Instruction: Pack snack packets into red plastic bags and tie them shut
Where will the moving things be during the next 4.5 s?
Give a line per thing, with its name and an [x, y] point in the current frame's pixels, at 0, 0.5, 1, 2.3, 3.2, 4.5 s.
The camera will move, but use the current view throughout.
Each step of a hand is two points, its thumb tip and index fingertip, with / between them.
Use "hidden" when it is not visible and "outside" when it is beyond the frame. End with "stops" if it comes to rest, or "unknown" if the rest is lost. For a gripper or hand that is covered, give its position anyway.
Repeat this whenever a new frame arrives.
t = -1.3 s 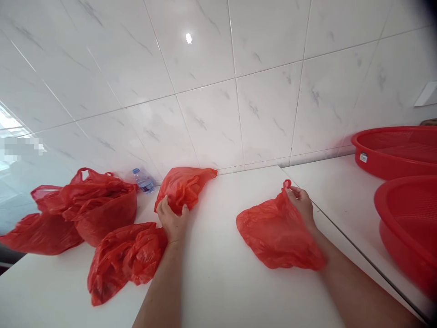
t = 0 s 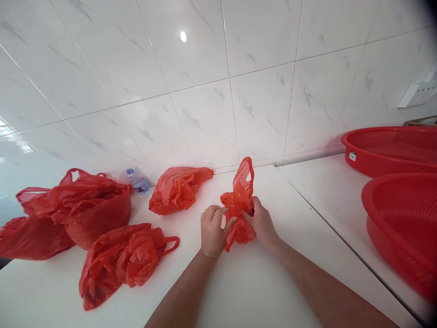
red plastic bag: [240, 208] [228, 209] [235, 207] [238, 218] [249, 225] [253, 228]
left hand: [233, 217]/[228, 210] [209, 205]/[209, 204] [208, 208]/[207, 206] [239, 226]/[245, 224] [237, 222]/[239, 219] [238, 229]/[232, 218]
right hand: [243, 212]/[244, 206] [244, 213]/[243, 200] [258, 198]/[254, 193] [252, 230]/[248, 228] [259, 224]/[261, 221] [268, 212]/[269, 207]

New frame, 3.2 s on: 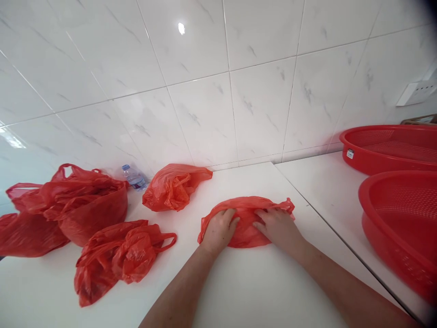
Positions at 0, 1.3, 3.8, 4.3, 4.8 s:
left hand: [235, 219]/[237, 216] [235, 226]/[230, 215] [251, 235]/[249, 220] stops
right hand: [257, 221]/[259, 218] [266, 208]/[267, 204] unknown

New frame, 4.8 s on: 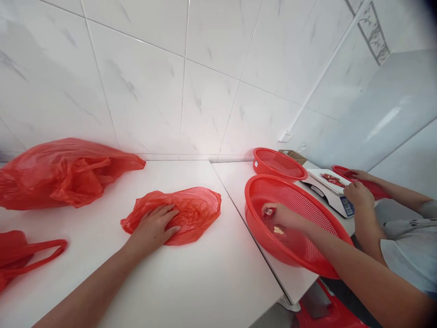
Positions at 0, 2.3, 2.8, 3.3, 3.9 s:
red plastic bag: [179, 215] [182, 223] [182, 224] [173, 228] [182, 223]
handful of red snack packets: [270, 214] [174, 214] stops
handful of red snack packets: hidden hidden hidden [191, 207] [176, 228]
left hand: [176, 225]/[178, 212] [164, 216]/[169, 218] [163, 213]/[169, 211] [155, 213]/[163, 206] [136, 202]/[128, 192]

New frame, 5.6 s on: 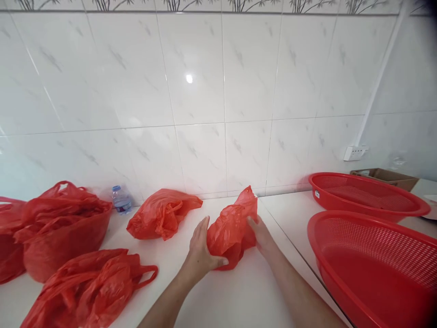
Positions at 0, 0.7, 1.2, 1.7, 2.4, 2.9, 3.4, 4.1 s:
red plastic bag: [232, 231] [228, 259] [227, 269] [235, 273] [228, 279] [228, 277] [227, 277] [235, 275]
left hand: [225, 259]/[207, 219] [213, 236]/[218, 235] [220, 242]/[220, 236] [237, 257]/[226, 226] [221, 238]/[219, 246] [222, 237]/[224, 233] [218, 237]/[220, 234] [230, 247]/[230, 247]
right hand: [246, 217]/[240, 213] [251, 222]/[247, 235] [231, 237]/[225, 232] [234, 235]/[238, 243] [229, 247]/[225, 241] [233, 239]/[226, 234] [229, 251]/[227, 245] [242, 237]/[237, 230]

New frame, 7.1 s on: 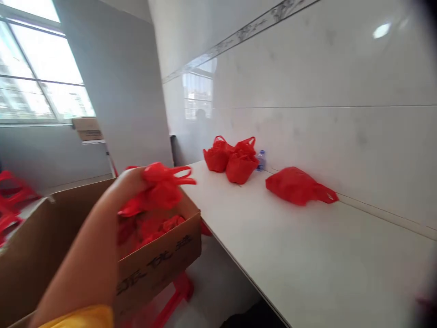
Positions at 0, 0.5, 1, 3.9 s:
bundle of red plastic bags: [295, 186] [295, 186] [295, 186] [302, 175]

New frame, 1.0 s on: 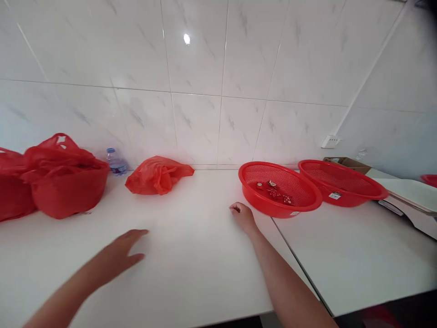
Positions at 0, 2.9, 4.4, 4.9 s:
bundle of red plastic bags: [156, 176] [157, 165] [185, 167] [175, 178]
left hand: [142, 250]/[145, 231] [158, 171]/[140, 163] unknown
right hand: [234, 210]/[230, 210] [234, 225]/[232, 224] [178, 154]/[173, 156] [195, 171]/[193, 170]

